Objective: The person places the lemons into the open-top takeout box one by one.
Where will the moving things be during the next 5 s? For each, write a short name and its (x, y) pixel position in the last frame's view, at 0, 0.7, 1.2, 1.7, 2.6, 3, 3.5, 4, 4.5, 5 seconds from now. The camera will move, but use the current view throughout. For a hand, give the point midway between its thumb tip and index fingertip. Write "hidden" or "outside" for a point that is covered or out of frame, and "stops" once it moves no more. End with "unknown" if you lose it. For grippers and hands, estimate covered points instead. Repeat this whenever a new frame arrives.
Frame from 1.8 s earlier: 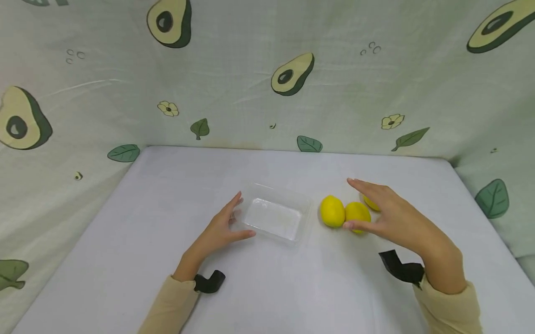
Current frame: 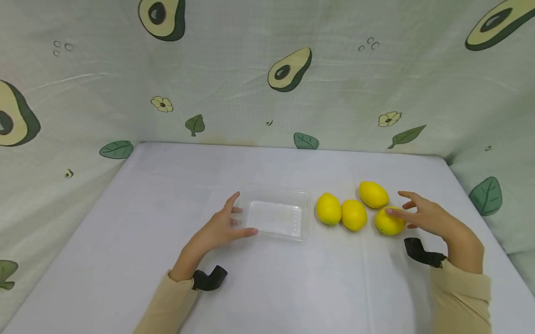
yellow lemon: (389, 221) (387, 219) (387, 220) (392, 216) (358, 196) (324, 202) (297, 211) (289, 219) (276, 213) (276, 213)
right hand: (399, 203) (396, 213) (394, 212) (398, 207) (365, 196) (331, 204) (303, 216) (293, 223) stops

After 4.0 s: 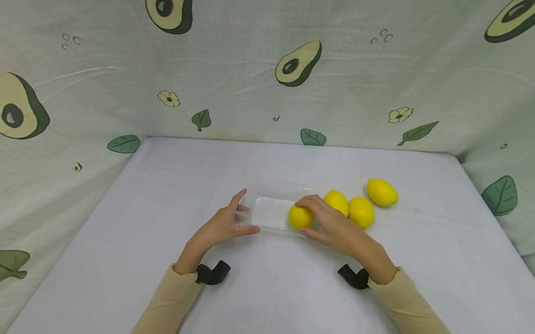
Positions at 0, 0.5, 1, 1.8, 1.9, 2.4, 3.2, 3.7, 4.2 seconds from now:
yellow lemon: (301, 217) (294, 209) stops
right hand: (300, 220) (300, 224) (301, 224) (320, 209) (327, 205) (347, 200) (359, 205) (361, 206) (359, 212)

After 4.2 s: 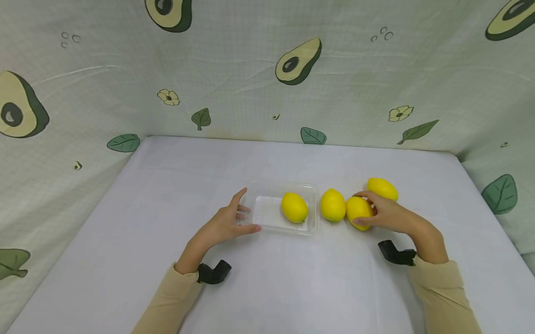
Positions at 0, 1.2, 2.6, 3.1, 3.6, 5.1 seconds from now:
yellow lemon: (359, 212) (362, 208) (341, 198) (321, 197) (310, 199) (293, 209)
right hand: (359, 210) (362, 206) (341, 199) (323, 199) (313, 201) (341, 191)

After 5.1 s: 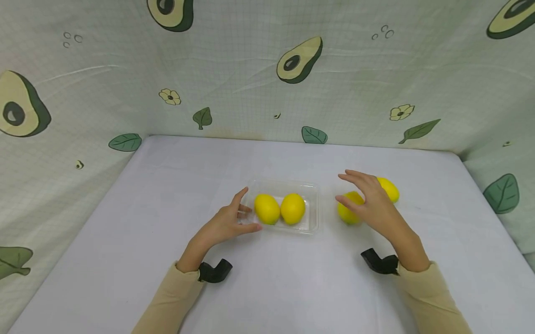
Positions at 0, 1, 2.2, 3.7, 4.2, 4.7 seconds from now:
yellow lemon: (388, 190) (388, 190) (383, 188) (385, 185) (385, 181) (380, 180)
right hand: (342, 190) (384, 177) (388, 186) (391, 183) (392, 179) (388, 178)

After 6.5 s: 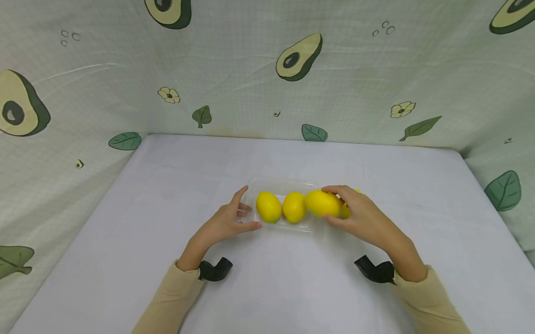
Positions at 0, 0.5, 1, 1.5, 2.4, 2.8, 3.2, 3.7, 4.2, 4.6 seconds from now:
yellow lemon: (322, 204) (315, 207) (309, 212) (302, 214) stops
right hand: (327, 205) (321, 211) (313, 216) (308, 216) (314, 221) (317, 213) (315, 215) (313, 222) (315, 227) (325, 211)

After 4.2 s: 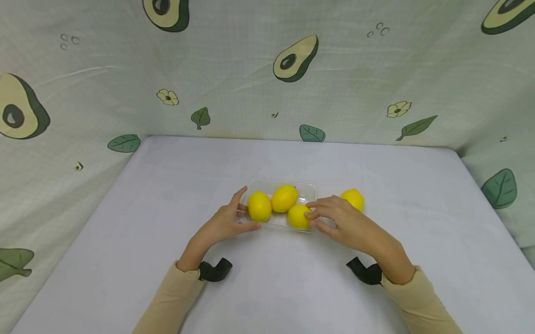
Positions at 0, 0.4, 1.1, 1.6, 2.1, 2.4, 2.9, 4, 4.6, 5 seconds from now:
yellow lemon: (353, 200) (353, 200) (353, 200) (346, 203) (344, 205) (343, 206) (339, 207) (314, 200) (290, 210) (283, 214)
right hand: (313, 226) (322, 210) (355, 197) (351, 197) (347, 200) (345, 203) (342, 203) (319, 203) (295, 214) (285, 219)

